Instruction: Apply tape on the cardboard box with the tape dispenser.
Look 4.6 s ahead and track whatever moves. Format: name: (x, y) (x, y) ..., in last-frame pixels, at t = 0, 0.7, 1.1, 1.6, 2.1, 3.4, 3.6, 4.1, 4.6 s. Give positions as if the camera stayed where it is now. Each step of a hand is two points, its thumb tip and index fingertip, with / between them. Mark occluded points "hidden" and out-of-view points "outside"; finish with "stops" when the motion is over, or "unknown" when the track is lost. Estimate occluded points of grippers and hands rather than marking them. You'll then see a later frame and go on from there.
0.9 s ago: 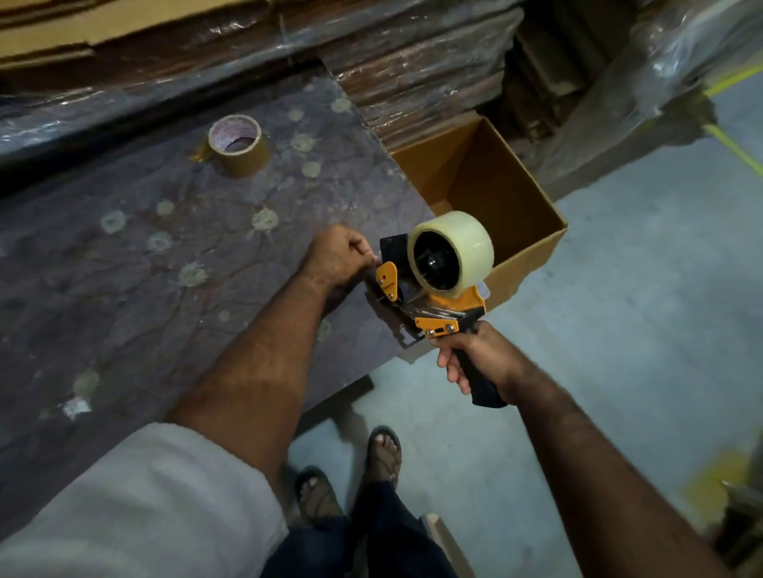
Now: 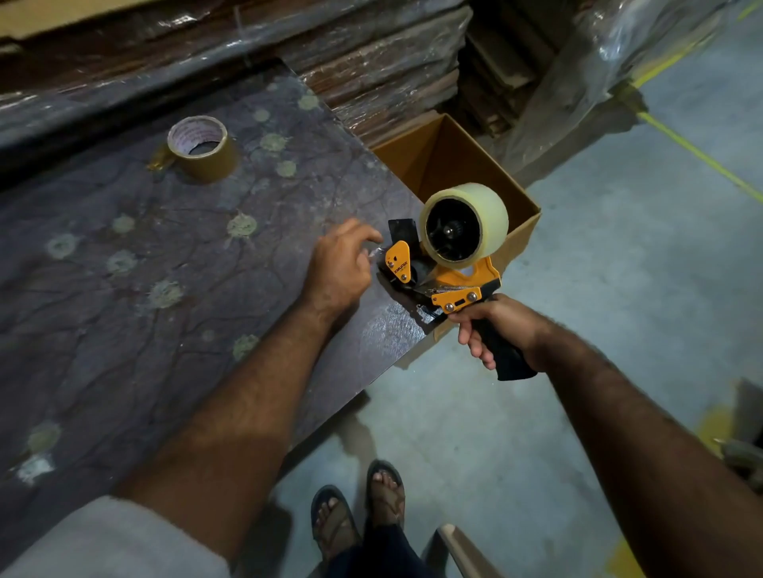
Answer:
orange tape dispenser with clear tape roll: (455, 279) (508, 324) (512, 331) (508, 346) (514, 352) (500, 378) (487, 364) (501, 389) (555, 358)
left hand: (362, 254)/(379, 243) (367, 285)/(399, 253) (395, 309)/(430, 277) (391, 312)/(431, 279) (407, 267)/(367, 228) (448, 314)/(409, 265) (437, 306)/(409, 264) (421, 305)/(411, 269) (409, 311)/(406, 276)
right hand: (450, 319)/(462, 341) (500, 370)/(515, 394) (494, 369)/(507, 384) (503, 391)/(514, 398) (508, 396)/(531, 407) (497, 431)/(508, 437) (498, 407)/(504, 410) (523, 423)/(548, 435) (511, 398)/(545, 427)

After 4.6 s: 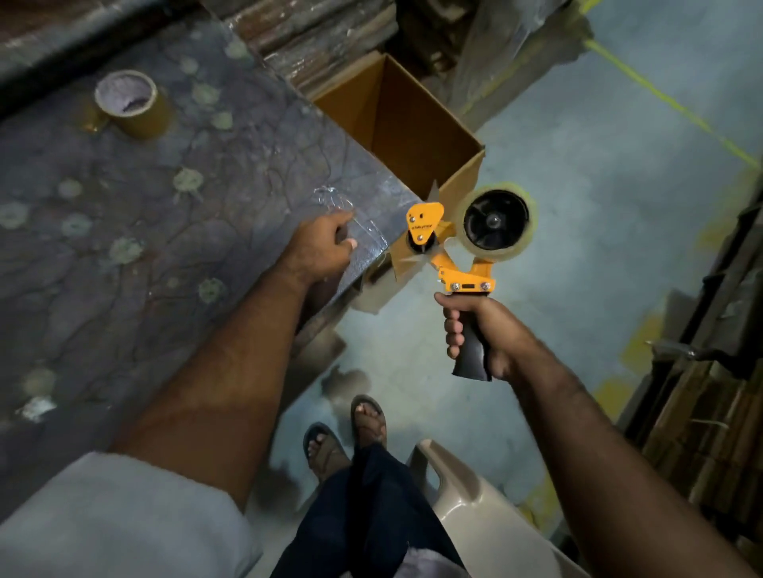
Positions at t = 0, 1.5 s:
orange tape dispenser with clear tape roll: (465, 262) (236, 143)
left hand: (351, 243)/(348, 213) (180, 225)/(162, 211)
right hand: (435, 299)/(459, 316) (288, 185)/(294, 171)

